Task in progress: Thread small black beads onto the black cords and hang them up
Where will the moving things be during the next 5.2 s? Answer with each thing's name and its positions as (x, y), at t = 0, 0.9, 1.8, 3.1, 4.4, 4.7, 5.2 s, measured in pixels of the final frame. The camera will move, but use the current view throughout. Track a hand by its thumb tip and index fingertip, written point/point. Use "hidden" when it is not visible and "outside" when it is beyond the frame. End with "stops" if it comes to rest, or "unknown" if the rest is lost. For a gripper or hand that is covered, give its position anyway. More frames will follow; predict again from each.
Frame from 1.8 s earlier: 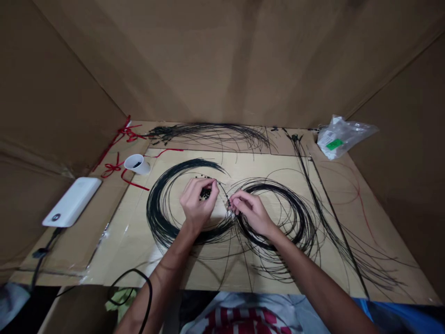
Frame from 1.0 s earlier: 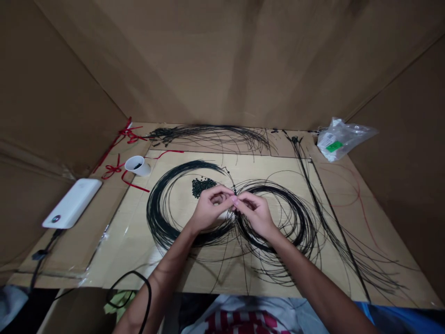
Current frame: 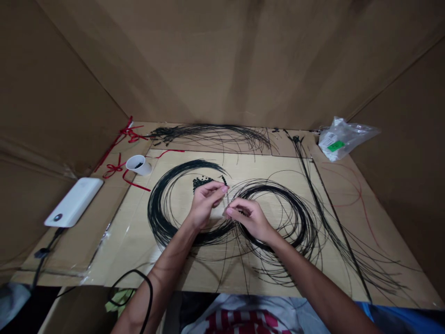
beaded black cord: (227, 199) (227, 198) (226, 198) (224, 197) (184, 245) (190, 214) (211, 146)
left hand: (228, 189)/(226, 189) (227, 186)/(225, 193) (228, 187)/(224, 178) (222, 182)/(220, 179) (94, 134)/(85, 130) (60, 131)/(48, 129) (129, 123)/(122, 122)
right hand: (228, 210)/(228, 217) (227, 212)/(230, 220) (226, 212)/(230, 221) (226, 210)/(230, 219) outside (319, 300)/(327, 326) (287, 156)/(284, 164)

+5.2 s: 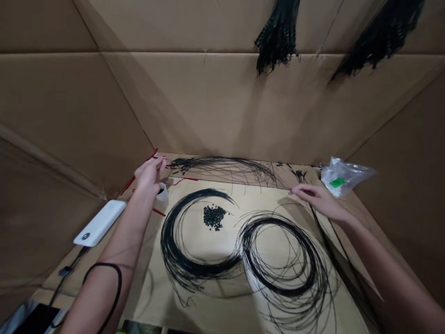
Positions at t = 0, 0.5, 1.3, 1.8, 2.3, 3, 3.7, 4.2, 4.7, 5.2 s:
beaded black cord: (226, 178) (228, 161) hidden hidden hidden hidden hidden hidden hidden hidden
thin black cord strands: hidden hidden hidden (193, 218) (226, 229) (249, 221) (255, 224) (254, 221) (253, 224) (250, 221)
right hand: (293, 191)/(291, 197) (271, 171)/(270, 164) (250, 210)/(247, 212) (243, 213)/(242, 214) (241, 214)/(238, 220) (255, 211)/(251, 211) (255, 211)/(249, 215) (254, 214)/(249, 219) stops

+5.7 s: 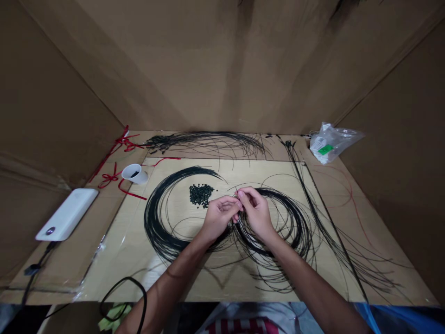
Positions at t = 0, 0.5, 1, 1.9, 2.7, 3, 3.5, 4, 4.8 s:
small black bead: hidden hidden hidden hidden hidden (209, 199) (225, 194) stops
left hand: (246, 205)/(241, 206) (240, 201)/(236, 201) (233, 196)/(230, 198) (235, 198)/(231, 197) (210, 204)/(213, 204) (208, 200)/(211, 202) (226, 196)/(224, 193) (226, 197)/(224, 192) (229, 196)/(228, 196)
right hand: (239, 193)/(237, 195) (239, 194)/(237, 197) (235, 198)/(233, 202) (234, 200)/(233, 204) (232, 201)/(232, 205) (232, 202)/(232, 206) (234, 202)/(235, 206) stops

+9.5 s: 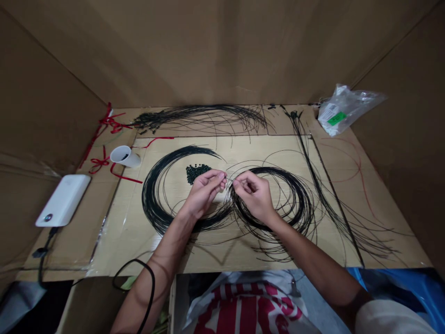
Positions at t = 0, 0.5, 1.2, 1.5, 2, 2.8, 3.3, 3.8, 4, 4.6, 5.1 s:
left hand: (227, 175)/(224, 177) (226, 176)/(225, 177) (228, 177)/(225, 177) (228, 178)/(227, 177) (230, 182)/(230, 177) (231, 183)/(230, 179) (232, 184)/(229, 180) (230, 182)/(227, 181) (225, 176)/(222, 177) (219, 172)/(216, 174) (217, 173)/(218, 169)

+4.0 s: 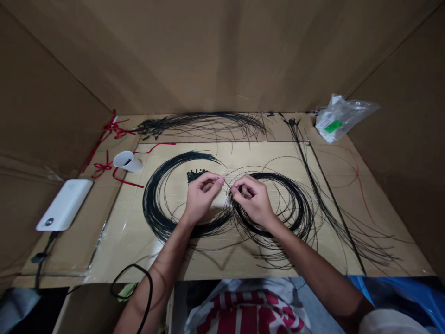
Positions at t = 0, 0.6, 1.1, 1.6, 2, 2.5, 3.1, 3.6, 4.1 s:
small black bead: hidden hidden hidden (214, 178) (223, 175) (227, 178) (228, 180) stops
left hand: (225, 181)/(222, 182) (220, 177)/(217, 179) (217, 178)/(219, 174) (215, 178)/(218, 180) (223, 178)/(222, 177) (226, 181)/(224, 177) (228, 183)/(226, 180) (229, 184)/(227, 181) (229, 185)/(229, 183)

